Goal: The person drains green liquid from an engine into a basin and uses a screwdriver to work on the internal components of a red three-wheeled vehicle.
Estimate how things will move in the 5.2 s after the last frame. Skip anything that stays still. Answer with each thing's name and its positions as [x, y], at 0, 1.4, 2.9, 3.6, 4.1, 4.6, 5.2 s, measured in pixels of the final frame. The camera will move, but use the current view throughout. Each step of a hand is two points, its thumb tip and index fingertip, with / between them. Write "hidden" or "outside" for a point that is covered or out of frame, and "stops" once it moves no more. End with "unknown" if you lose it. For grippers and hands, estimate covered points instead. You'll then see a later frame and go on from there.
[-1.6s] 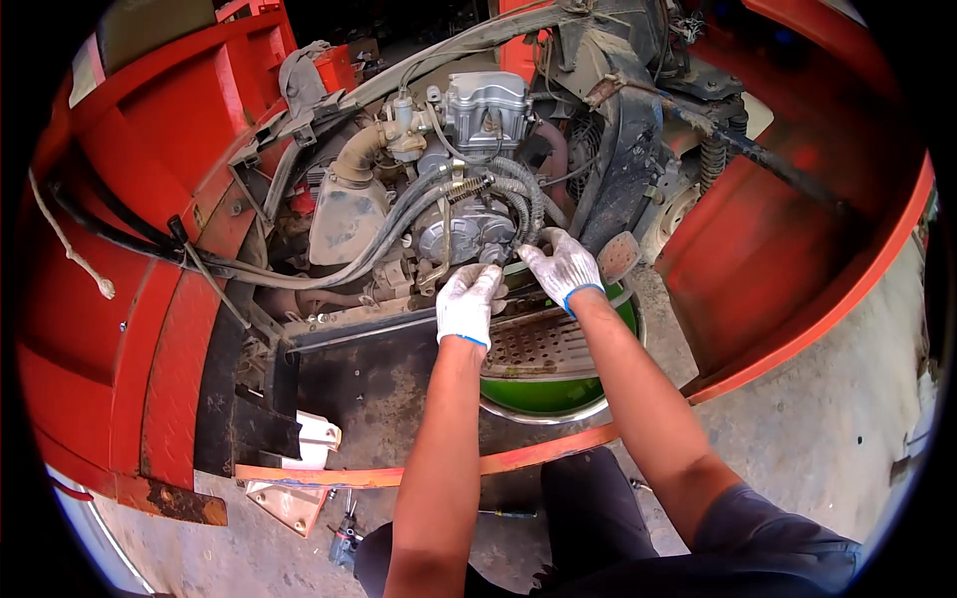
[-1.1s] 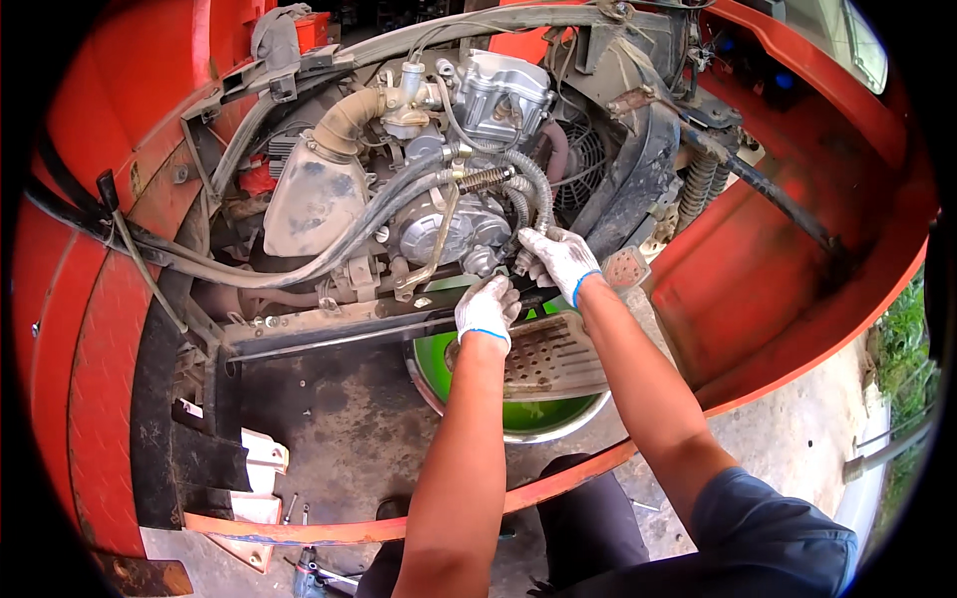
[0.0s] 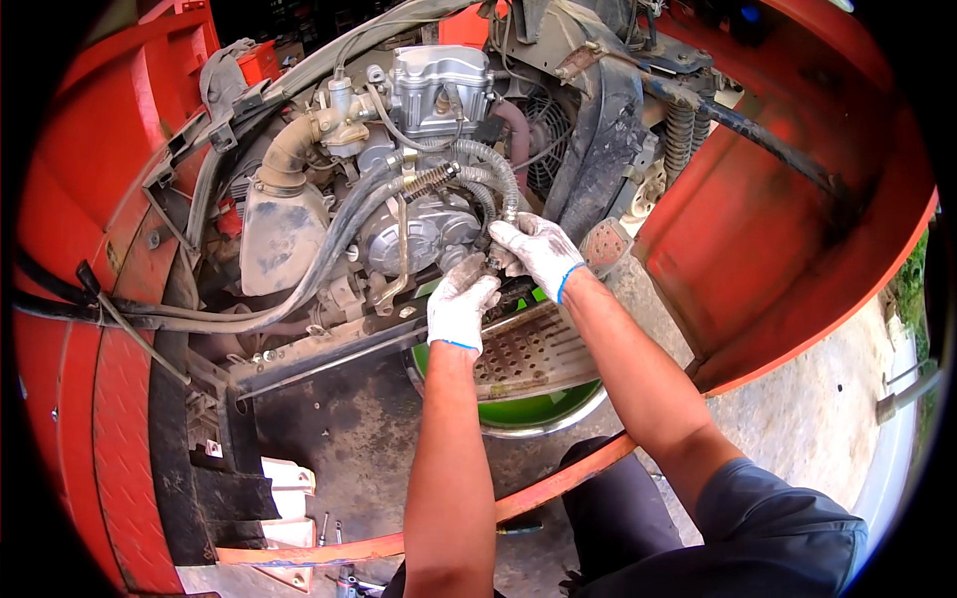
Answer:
gray spring-wrapped coolant hose: [504, 173] [504, 168] [471, 169] [469, 172] [474, 171] [477, 169] [479, 162]
left hand: [488, 279]/[476, 257] [506, 269]/[491, 249] [427, 254]/[420, 239] [427, 254]/[416, 241] [430, 253]/[417, 241] [432, 255]/[421, 244] [442, 252]/[429, 241]
right hand: [495, 224]/[493, 231] [514, 256]/[499, 209] [442, 246]/[440, 229] [436, 253]/[435, 232] [442, 261]/[433, 242] [446, 259]/[438, 240] [444, 250]/[448, 240]

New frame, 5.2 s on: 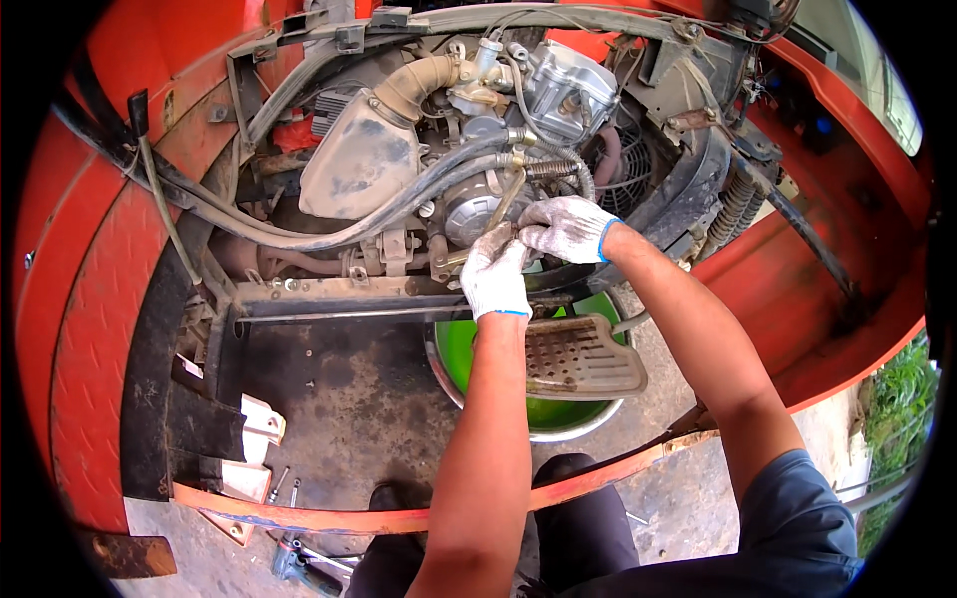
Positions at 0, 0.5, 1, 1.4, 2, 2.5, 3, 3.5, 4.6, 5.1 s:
gray spring-wrapped coolant hose: [583, 170] [581, 172] [586, 171] [586, 158] [569, 157] [567, 153] [575, 156] [583, 170] [585, 171] [590, 178]
left hand: [520, 239]/[507, 224] [521, 236]/[511, 221] [532, 234]/[521, 218] [552, 220]/[534, 198] [537, 197]/[529, 180] [526, 193]/[519, 177] [524, 198]/[517, 179] [523, 195]/[506, 178] [506, 207]/[497, 200] [514, 205]/[505, 197]
right hand: [526, 237]/[525, 230] [527, 238]/[527, 227] [541, 222]/[525, 206] [563, 208]/[542, 185] [556, 187]/[540, 169] [547, 188]/[533, 167] [540, 185]/[524, 167] [530, 202]/[522, 172] [526, 232]/[531, 198] [523, 233]/[523, 193]

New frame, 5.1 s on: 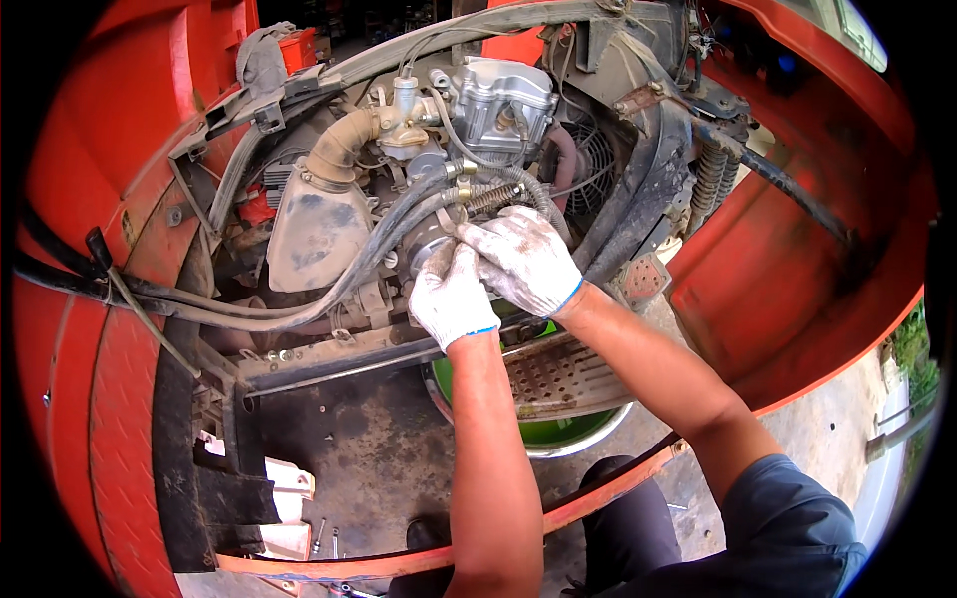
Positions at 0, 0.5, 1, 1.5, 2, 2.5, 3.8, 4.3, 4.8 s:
left hand: [467, 240]/[458, 232] [471, 251]/[463, 245] [477, 260]/[464, 248] [487, 263]/[475, 245] [488, 258]/[472, 240] [479, 255]/[467, 238] [480, 260]/[474, 243] [491, 256]/[490, 237] [505, 262]/[498, 232]
right hand: [482, 268]/[470, 229] [518, 261]/[490, 240] [487, 261]/[476, 250] [490, 256]/[482, 244] [493, 258]/[486, 242] [488, 250]/[487, 241] [489, 256]/[491, 244] [510, 257]/[509, 244] [525, 257]/[514, 241]

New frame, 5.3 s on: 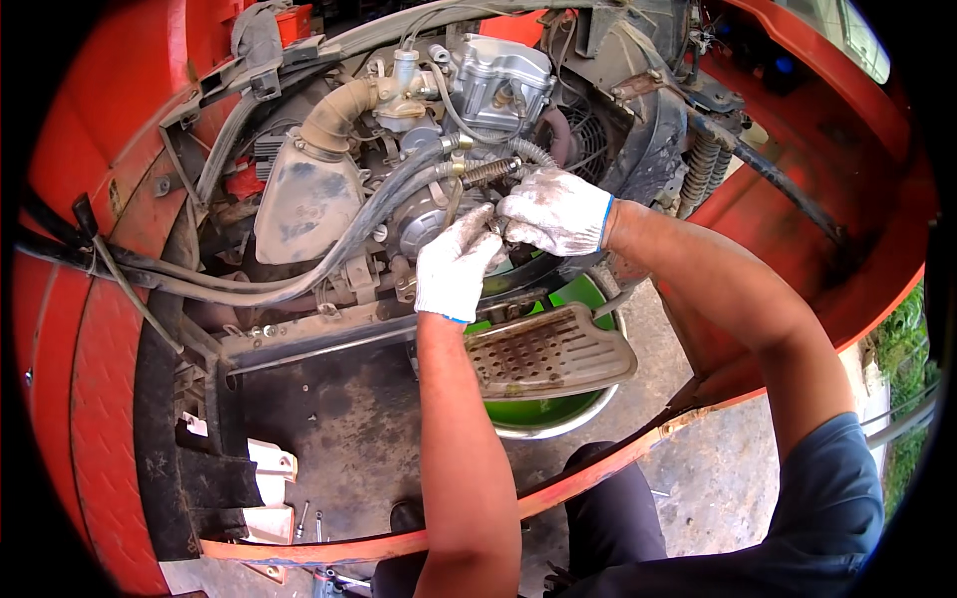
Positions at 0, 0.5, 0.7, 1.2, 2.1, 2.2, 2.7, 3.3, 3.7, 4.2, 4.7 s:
gray spring-wrapped coolant hose: [537, 155] [533, 153] [532, 152] [536, 160] [536, 155] [525, 155] [531, 161] [530, 170] [526, 168] [526, 153] [512, 147]
left hand: [494, 237]/[487, 210] [490, 233]/[480, 205] [490, 239]/[478, 212] [500, 253]/[498, 242] [499, 240]/[488, 227] [482, 244]/[476, 233] [474, 239]/[497, 265] [468, 241]/[484, 249] [456, 227]/[480, 224] [462, 222]/[472, 196] [549, 191]/[527, 153]
right hand: [513, 234]/[514, 215] [505, 230]/[517, 217] [503, 239]/[510, 227] [518, 254]/[516, 237] [503, 236]/[511, 228] [508, 244]/[499, 228] [518, 257]/[521, 238] [506, 267]/[517, 245] [490, 256]/[508, 238] [503, 220]/[504, 204] [533, 156]/[534, 163]

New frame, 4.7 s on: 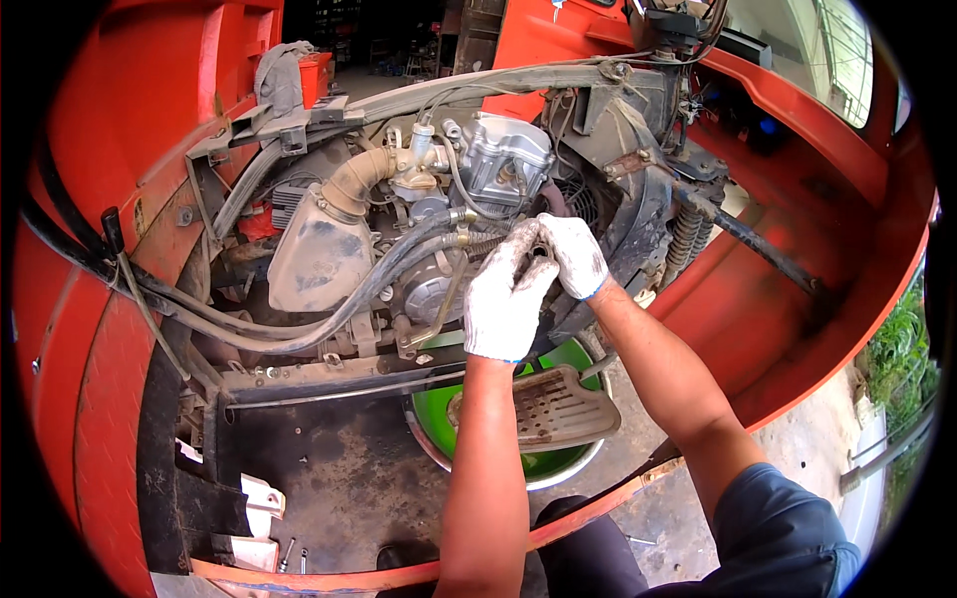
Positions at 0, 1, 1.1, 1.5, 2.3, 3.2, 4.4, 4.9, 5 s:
gray spring-wrapped coolant hose: [516, 224] [536, 215] [531, 222] [539, 241] [543, 244] [552, 242] [550, 244] [542, 242] [541, 245]
left hand: [548, 266]/[530, 230] [558, 260]/[530, 229] [560, 260]/[535, 230] [574, 278]/[562, 259] [569, 278]/[557, 251] [580, 279]/[569, 254] [580, 282]/[567, 259] [570, 280]/[562, 255] [572, 281]/[563, 256]
right hand: [534, 232]/[535, 238] [571, 218]/[528, 211] [559, 229]/[539, 218] [563, 252]/[544, 238] [560, 249]/[534, 250] [580, 249]/[537, 247] [562, 257]/[536, 249] [559, 288]/[539, 243] [555, 286]/[540, 244]

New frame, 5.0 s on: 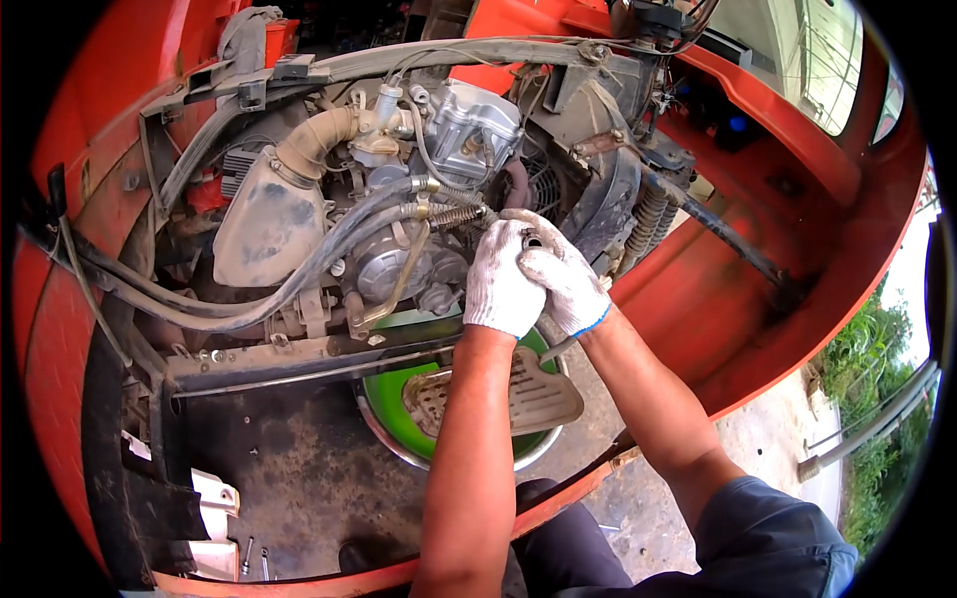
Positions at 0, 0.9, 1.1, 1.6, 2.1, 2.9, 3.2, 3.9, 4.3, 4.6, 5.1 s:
left hand: [537, 257]/[527, 230] [529, 262]/[515, 236] [511, 294]/[485, 261] [494, 319]/[493, 321] [485, 369]/[470, 368] [454, 493]/[426, 501] [462, 493]/[430, 499] [506, 508]/[481, 504] [501, 513]/[477, 511] [494, 277]/[466, 288] [491, 300]/[513, 298]
right hand: [522, 259]/[504, 216] [521, 239]/[498, 217] [499, 289]/[500, 246] [536, 341]/[531, 311] [550, 458]/[541, 434] [534, 466]/[534, 461] [527, 452]/[525, 444] [448, 304]/[483, 320] [467, 293]/[488, 317] [476, 309]/[491, 330] [493, 313]/[507, 331]

